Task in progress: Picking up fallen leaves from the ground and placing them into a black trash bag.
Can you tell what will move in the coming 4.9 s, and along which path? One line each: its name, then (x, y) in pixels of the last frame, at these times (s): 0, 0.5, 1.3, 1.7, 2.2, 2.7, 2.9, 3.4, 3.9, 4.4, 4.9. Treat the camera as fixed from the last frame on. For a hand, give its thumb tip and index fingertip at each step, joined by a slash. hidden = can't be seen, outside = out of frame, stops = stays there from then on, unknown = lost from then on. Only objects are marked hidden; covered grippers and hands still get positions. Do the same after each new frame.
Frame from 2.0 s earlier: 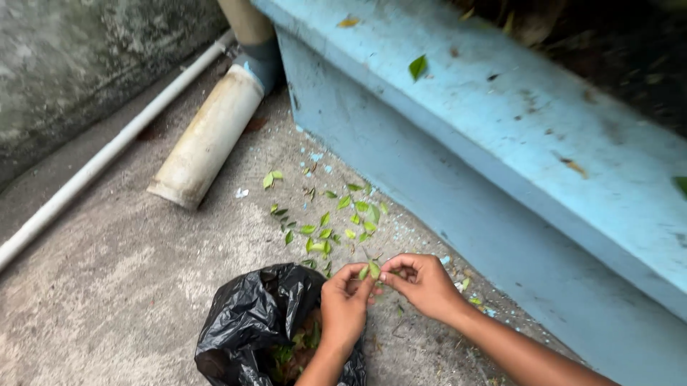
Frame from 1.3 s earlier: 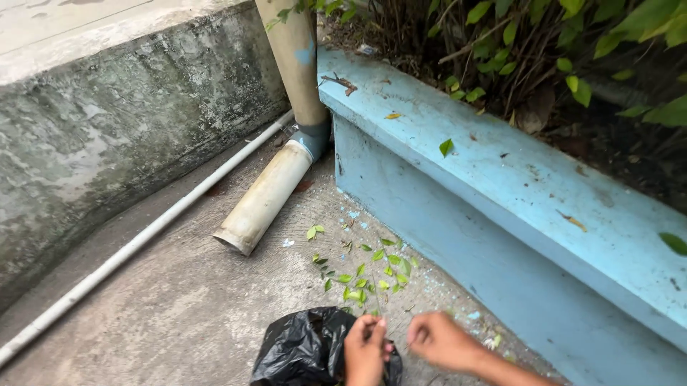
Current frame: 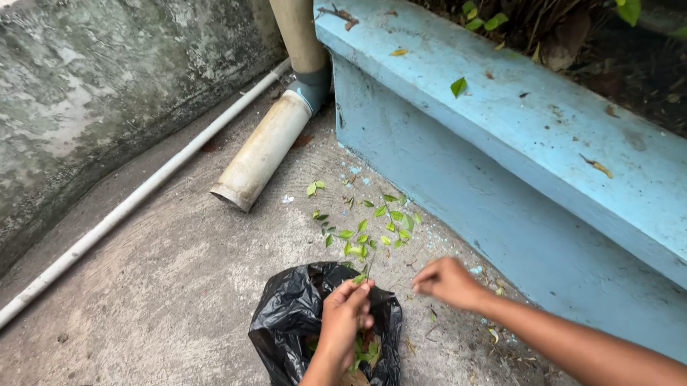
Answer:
thin twig with a few green leaves: (364, 276) (367, 292) (358, 287) (369, 295) (347, 270) (374, 297) (373, 296) (344, 285) (371, 258) (375, 266) (375, 262)
left hand: (366, 286)/(373, 287) (360, 277)/(366, 274) (358, 281)/(363, 276) (369, 287)/(372, 282) (342, 273)/(347, 268) (369, 292)/(376, 289) (369, 292)/(378, 292) (337, 283)/(349, 298) (366, 265)/(376, 264) (369, 268)/(371, 265) (373, 269)/(376, 270)
right hand: (417, 288)/(412, 286) (390, 315)/(382, 316) (411, 303)/(407, 308) (388, 317)/(377, 302) (407, 318)/(405, 320) (383, 314)/(379, 314) (386, 313)/(390, 317) (428, 294)/(430, 301) (382, 252)/(375, 257) (380, 259)/(375, 256) (377, 258)/(373, 258)

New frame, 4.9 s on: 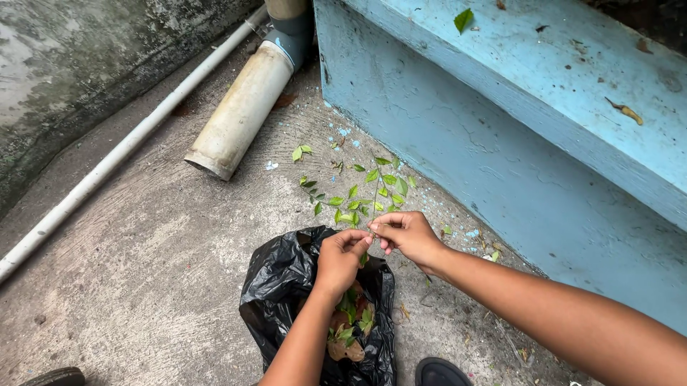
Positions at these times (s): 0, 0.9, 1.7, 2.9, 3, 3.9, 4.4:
black plastic trash bag: (318, 308) (318, 308) (318, 308) (272, 243) (272, 241) (273, 264) (273, 264)
thin twig with a few green leaves: (371, 232) (358, 222) (369, 220) (371, 227) (365, 224) (336, 240) (311, 233)
left hand: (370, 239)/(372, 239) (353, 232)/(360, 229) (369, 232)/(370, 227) (258, 216)/(232, 173) (293, 255)/(279, 203) (338, 242)/(336, 234) (322, 232)/(334, 231)
right hand: (374, 227)/(370, 227) (360, 214)/(353, 213) (363, 215)/(361, 219) (373, 228)/(370, 232) (368, 232)/(366, 235) (343, 243)/(340, 244) (345, 248)/(354, 251)

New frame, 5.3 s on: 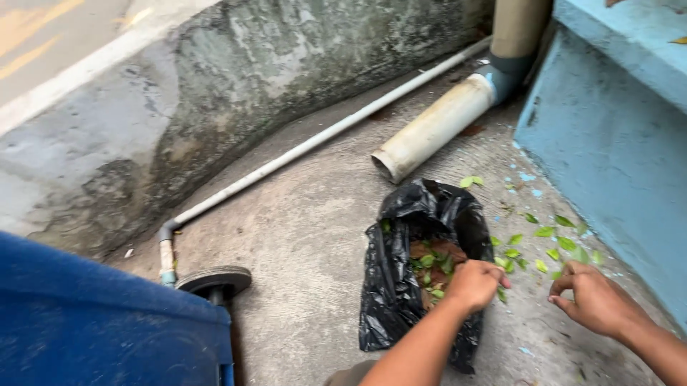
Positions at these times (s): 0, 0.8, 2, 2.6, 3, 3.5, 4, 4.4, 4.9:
long sprig with light and dark green leaves: (505, 251) (505, 251) (505, 251) (505, 251) (505, 251) (502, 235) (545, 279) (507, 314) (507, 314)
small sprig tip with pale green leaves: hidden hidden hidden hidden hidden hidden (560, 254) (550, 269) (489, 234)
left hand: (497, 272)/(505, 283) (498, 273)/(495, 285) (502, 259)/(496, 277) (474, 278)/(449, 241) (489, 302)/(484, 276) (484, 268)/(479, 257) (544, 265)/(547, 266) (539, 268)/(540, 270) (481, 233)/(482, 236)
right hand: (552, 301)/(550, 296) (512, 266)/(513, 253) (560, 256)/(555, 255) (538, 276)/(520, 263) (509, 270)/(513, 246) (513, 233)/(515, 232) (567, 268)/(565, 269) (594, 279)/(591, 283) (511, 284)/(502, 271)

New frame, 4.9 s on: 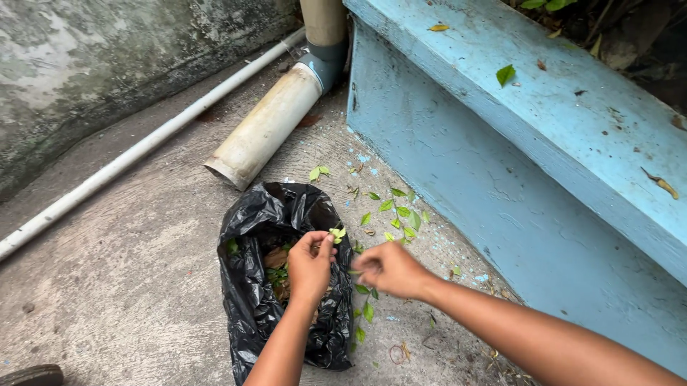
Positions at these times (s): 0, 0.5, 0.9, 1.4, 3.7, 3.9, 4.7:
small sprig tip with pale green leaves: (337, 235) (347, 259) (341, 250) (341, 252) hidden hidden (382, 335)
left hand: (330, 236)/(332, 238) (341, 260)/(340, 258) (326, 257)/(325, 246) (330, 257)/(330, 248) unknown
right hand: (363, 279)/(355, 268) (350, 259)/(347, 244) (380, 246)/(383, 253) (342, 260)/(337, 245) outside outside (393, 328)/(389, 323)

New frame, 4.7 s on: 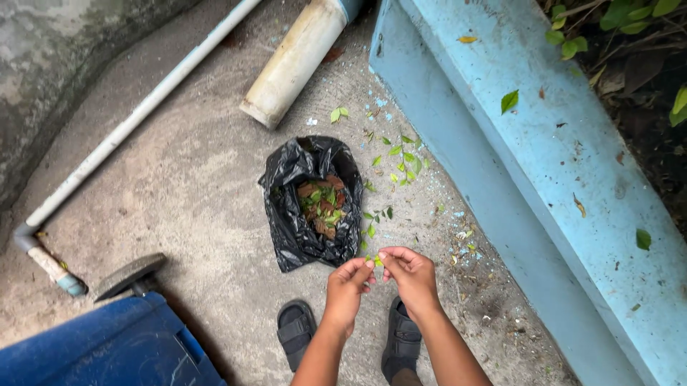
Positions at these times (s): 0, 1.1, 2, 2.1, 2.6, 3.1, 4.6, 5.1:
long sprig with light and dark green leaves: (374, 222) (374, 222) (374, 222) (374, 222) (374, 222) (374, 222) (358, 199) (352, 215)
small sprig tip with pale green leaves: (375, 261) (356, 196) (386, 66) (393, 56) (353, 143) (338, 168) hidden hidden
left hand: (372, 264)/(376, 265) (341, 201)/(348, 197) (371, 71)/(382, 77) (377, 53)/(389, 56) (342, 147)/(338, 145) (340, 184)/(316, 164) (358, 184)/(361, 183) (346, 188)/(351, 188)
right hand: (382, 258)/(380, 253) (368, 195)/(364, 188) (397, 67)/(395, 65) (405, 61)/(400, 56) (369, 140)/(377, 135) (338, 171)/(337, 162) (367, 188)/(365, 179) (372, 182)/(370, 184)

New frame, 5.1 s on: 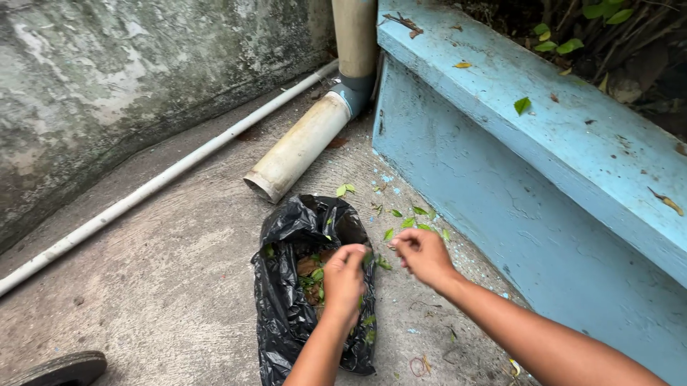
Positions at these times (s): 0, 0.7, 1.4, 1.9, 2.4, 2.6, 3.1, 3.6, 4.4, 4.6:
long sprig with light and dark green leaves: (369, 284) (341, 289) (338, 295) (348, 292) (364, 294) (351, 296) (343, 289) (349, 290) (325, 281) (327, 262)
left hand: (361, 250)/(367, 252) (342, 254)/(348, 255) (336, 251)/(338, 251) (348, 255)/(352, 252) (356, 259)/(361, 262) (347, 258)/(351, 260) (334, 253)/(338, 254) (351, 266)/(354, 272) (319, 250)/(322, 245) (324, 249)/(327, 244)
right hand: (391, 245)/(389, 250) (348, 286)/(347, 284) (379, 272)/(377, 270) (355, 285)/(355, 288) (369, 261)/(369, 267) (386, 250)/(383, 256) (358, 285)/(340, 270) (361, 273)/(360, 274) (354, 283)/(345, 278) (353, 271)/(352, 271)

